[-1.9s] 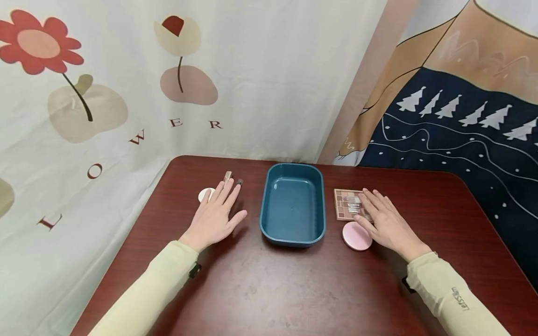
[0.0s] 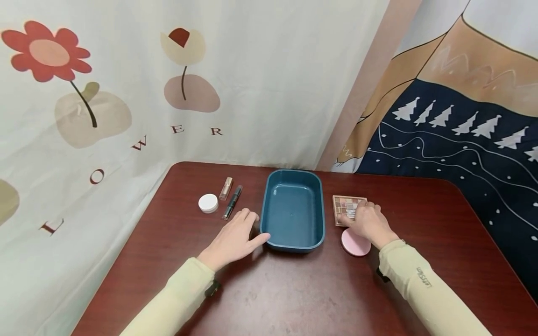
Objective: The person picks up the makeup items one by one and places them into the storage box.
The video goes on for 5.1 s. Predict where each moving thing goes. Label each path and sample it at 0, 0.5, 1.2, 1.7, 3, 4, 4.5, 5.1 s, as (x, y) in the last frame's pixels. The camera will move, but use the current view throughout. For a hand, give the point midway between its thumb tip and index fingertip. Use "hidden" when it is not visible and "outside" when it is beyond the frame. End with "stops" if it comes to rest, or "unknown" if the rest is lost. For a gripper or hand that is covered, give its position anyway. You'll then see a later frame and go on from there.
eyeshadow palette: (351, 211) (351, 211) (350, 210) (350, 208) (331, 193) (311, 190) (303, 191) (296, 193)
right hand: (345, 211) (342, 218) (339, 221) (344, 218) (327, 197) (308, 195) (301, 197) (293, 197)

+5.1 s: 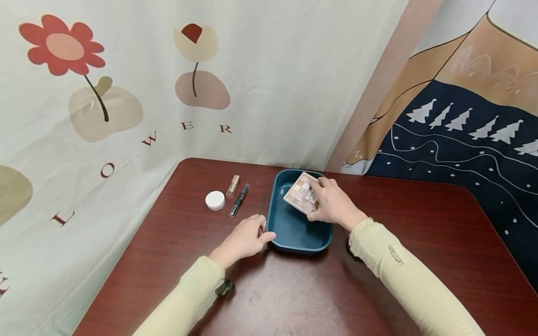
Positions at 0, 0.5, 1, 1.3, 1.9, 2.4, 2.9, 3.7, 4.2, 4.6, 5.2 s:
eyeshadow palette: (304, 193) (301, 195) (298, 200) stops
right hand: (301, 197) (297, 198) (294, 201) (293, 202) (289, 206) (288, 205) (288, 206) (289, 205) (289, 204) (294, 205) (303, 207)

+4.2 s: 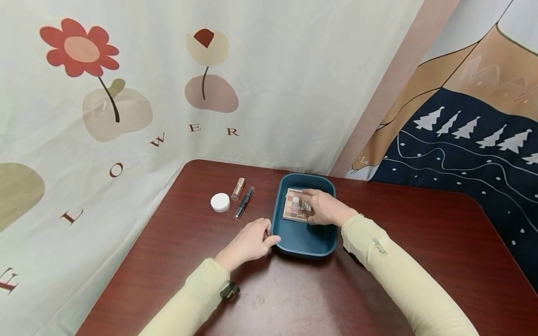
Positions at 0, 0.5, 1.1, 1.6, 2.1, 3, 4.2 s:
right hand: (295, 208) (299, 209) (308, 211) (318, 211) (326, 212) (340, 221) (352, 242)

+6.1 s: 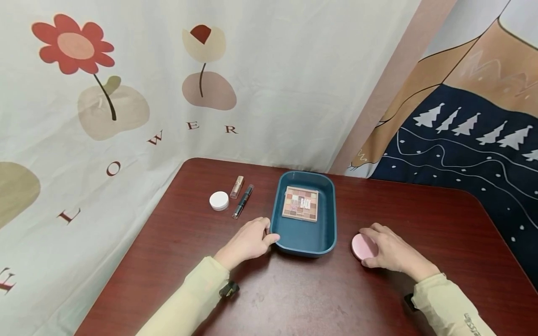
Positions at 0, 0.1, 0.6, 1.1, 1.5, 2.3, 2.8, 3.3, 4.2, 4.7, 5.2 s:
round pink compact: (367, 247) (366, 247) (365, 244) (363, 241) (362, 240) (361, 235) (360, 233) (358, 230) (344, 225) (335, 222) (328, 221)
right hand: (353, 248) (353, 247) (354, 245) (354, 242) (353, 239) (351, 234) (350, 232) (348, 229) (334, 224) (325, 222) (317, 221)

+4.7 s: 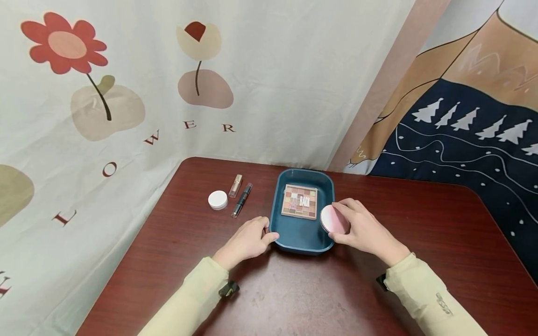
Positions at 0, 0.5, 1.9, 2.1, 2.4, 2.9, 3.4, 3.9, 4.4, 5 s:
round pink compact: (335, 220) (327, 219) (309, 222) (306, 222) (303, 222) (300, 220) (296, 220) (292, 220) (288, 223) (287, 227)
right hand: (324, 220) (316, 219) (298, 222) (296, 223) (293, 223) (290, 221) (285, 221) (281, 221) (279, 226) (279, 231)

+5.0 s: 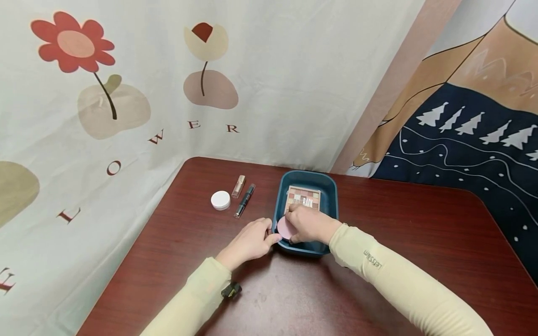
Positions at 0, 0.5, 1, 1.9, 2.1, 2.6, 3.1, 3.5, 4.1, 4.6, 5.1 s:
right hand: (282, 232) (282, 232) (281, 231) (288, 225) (292, 222) (305, 219) (313, 217) (320, 216) (328, 219) (330, 223) (330, 226)

